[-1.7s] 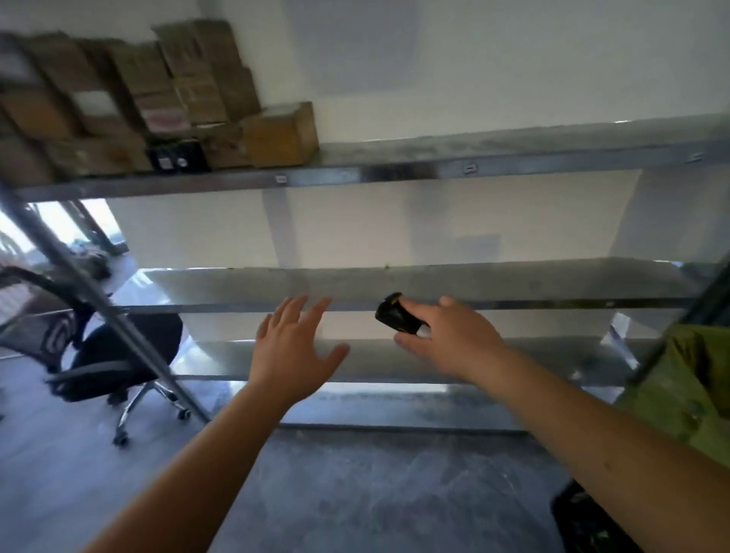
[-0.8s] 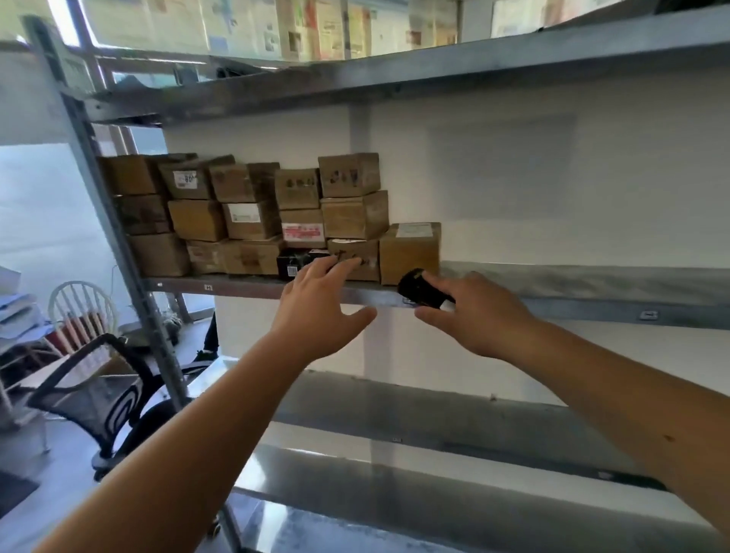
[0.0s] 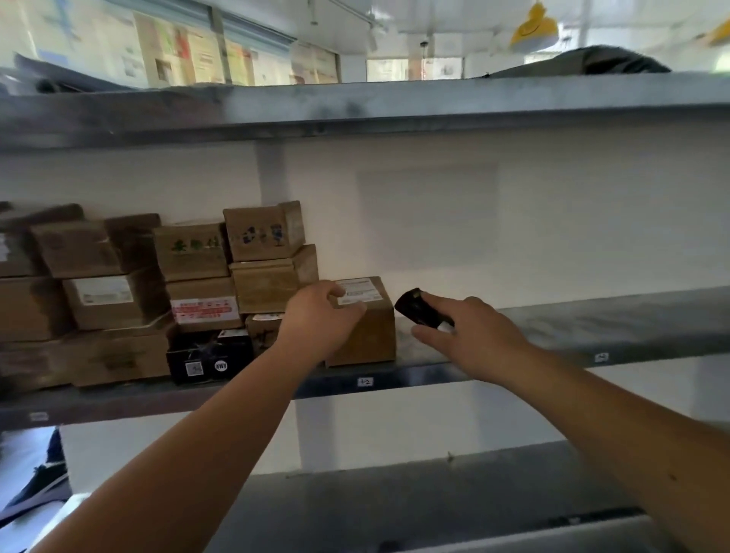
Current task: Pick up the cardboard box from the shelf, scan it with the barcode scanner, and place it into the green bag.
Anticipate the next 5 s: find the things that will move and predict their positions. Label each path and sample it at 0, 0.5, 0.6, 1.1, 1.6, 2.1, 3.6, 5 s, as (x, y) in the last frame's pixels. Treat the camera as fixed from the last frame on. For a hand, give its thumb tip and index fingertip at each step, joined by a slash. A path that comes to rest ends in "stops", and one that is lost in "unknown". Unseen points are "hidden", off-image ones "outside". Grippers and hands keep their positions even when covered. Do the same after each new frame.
black handheld barcode scanner: (420, 309) (455, 314) (456, 317) (472, 328) (478, 343) (475, 364) (528, 430) outside
cardboard box with label marked 2-2: (363, 322) (384, 322) (387, 320) (396, 319) (399, 306) (402, 299) (435, 303) outside
left hand: (359, 300)/(343, 287) (369, 296)/(364, 279) (377, 296)/(367, 278) (403, 295)/(379, 293) (405, 309)/(368, 268) (411, 341)/(372, 268) (446, 360)/(407, 269) outside
right hand: (413, 323)/(417, 289) (448, 327)/(455, 297) (450, 329)/(458, 300) (466, 339)/(476, 310) (469, 354)/(475, 327) (469, 375)/(470, 345) (518, 444)/(535, 397) outside

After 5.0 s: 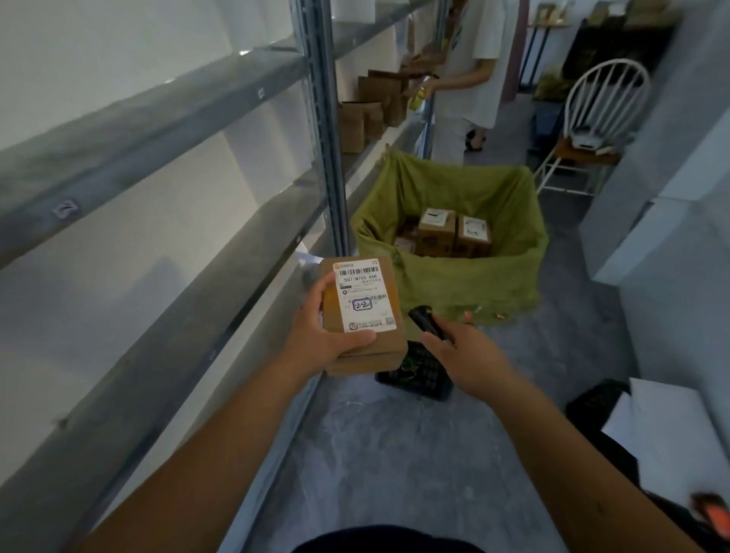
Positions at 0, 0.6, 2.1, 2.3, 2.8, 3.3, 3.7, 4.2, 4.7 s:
black handheld barcode scanner: (427, 322) (442, 258) (448, 203) (448, 208) (444, 212) (439, 216) (431, 214) (403, 205) (341, 270)
cardboard box with label marked 2-2: (363, 312) (397, 241) (407, 217) stops
left hand: (378, 338)/(341, 274) (399, 247)/(382, 211) (406, 215)/(402, 199) (406, 217)/(405, 201) (413, 220)/(403, 203) (410, 226)/(406, 205) (415, 214)/(408, 194) (390, 212)/(372, 190) (330, 301)/(278, 273)
right hand: (423, 330)/(428, 311) (436, 259)/(450, 251) (446, 200)/(454, 204) (447, 205)/(454, 209) (440, 209)/(449, 212) (439, 219)/(442, 215) (432, 217)/(433, 207) (408, 208)/(398, 197) (354, 277)/(324, 256)

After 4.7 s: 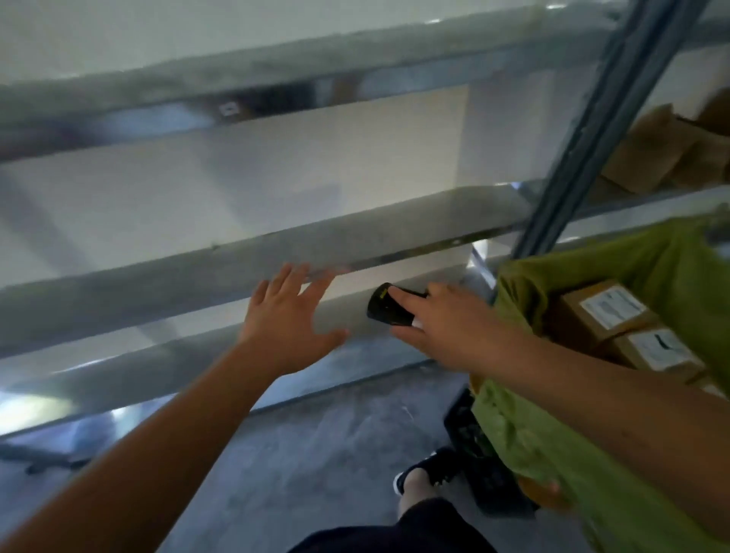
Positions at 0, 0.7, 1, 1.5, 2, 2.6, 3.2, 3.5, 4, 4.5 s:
black handheld barcode scanner: (390, 306) (20, 300) outside outside outside outside outside outside outside outside
left hand: (349, 325)/(331, 261) outside outside outside outside outside outside outside outside outside
right hand: (392, 324)/(391, 278) (16, 332)/(7, 259) outside outside outside outside outside outside outside outside

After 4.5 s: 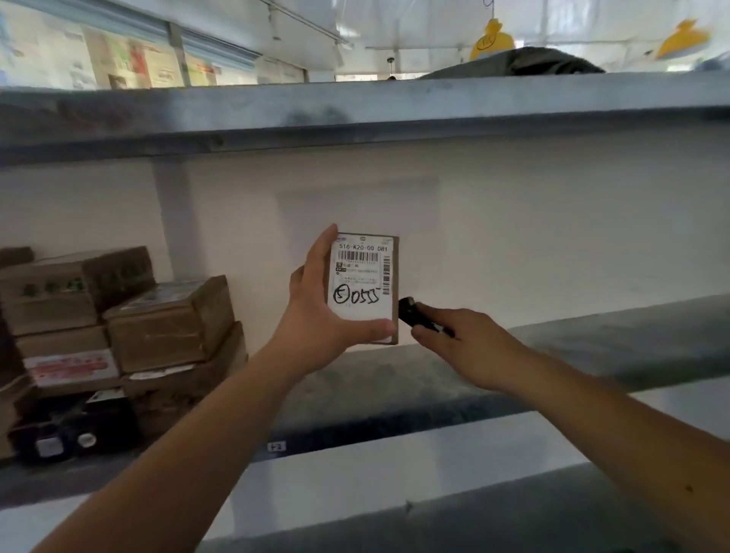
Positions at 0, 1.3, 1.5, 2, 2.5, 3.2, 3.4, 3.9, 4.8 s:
black handheld barcode scanner: (417, 315) (471, 411) (480, 407) (546, 478) outside hidden hidden outside hidden
small cardboard box with label marked 0555: (363, 288) (353, 324) (365, 319) (450, 366) outside hidden outside outside outside
left hand: (392, 333)/(336, 231) (383, 361)/(342, 285) (399, 358)/(337, 279) (493, 432)/(426, 297) outside unknown
right hand: (415, 322)/(409, 298) (479, 427)/(456, 395) (488, 430)/(470, 404) (542, 503)/(544, 445) outside unknown

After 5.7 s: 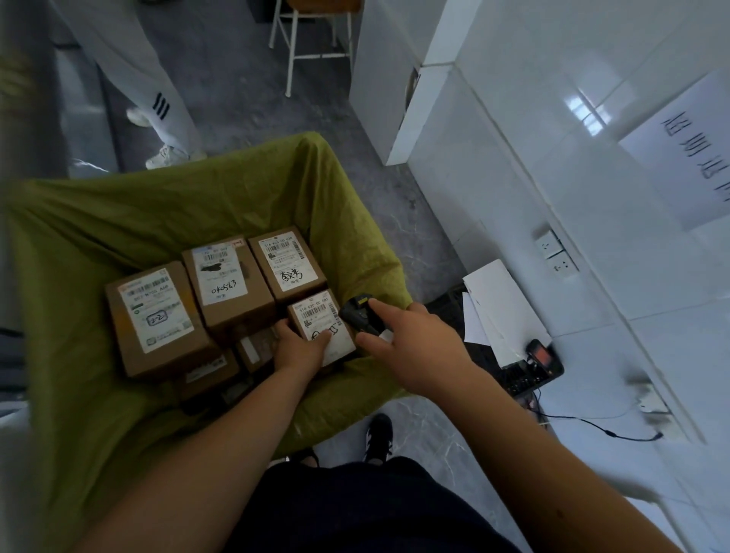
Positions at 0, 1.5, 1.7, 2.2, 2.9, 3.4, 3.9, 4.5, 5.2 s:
black handheld barcode scanner: (363, 316) outside outside hidden hidden hidden hidden hidden hidden
left hand: (326, 332)/(288, 322) outside unknown
right hand: (358, 332)/(371, 293) outside outside unknown

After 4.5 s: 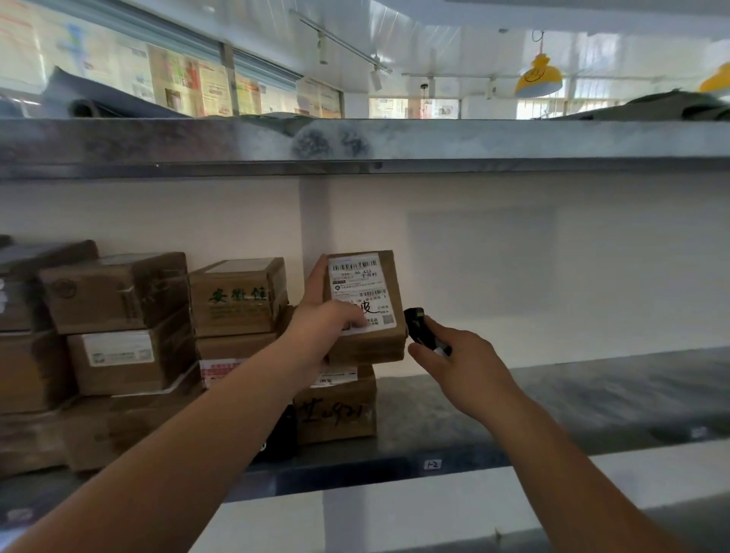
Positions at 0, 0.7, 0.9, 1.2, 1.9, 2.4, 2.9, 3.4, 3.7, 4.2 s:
black handheld barcode scanner: (422, 330) (433, 333) (445, 338) (511, 381) outside outside outside outside outside outside
taped cardboard box with label marked 虾皮: (364, 307) (377, 306) (389, 303) (441, 327) (532, 411) (534, 410) (530, 401) (615, 440) (710, 540) outside
left hand: (364, 330)/(335, 259) (396, 336)/(330, 248) (405, 346)/(342, 248) (464, 390)/(391, 275) (660, 541)/(548, 383) (667, 541)/(617, 400) (665, 524)/(629, 391) outside outside outside
right hand: (413, 338)/(420, 310) (423, 344)/(426, 317) (434, 347)/(437, 323) (505, 392)/(509, 358) outside/(710, 528) outside outside outside outside outside

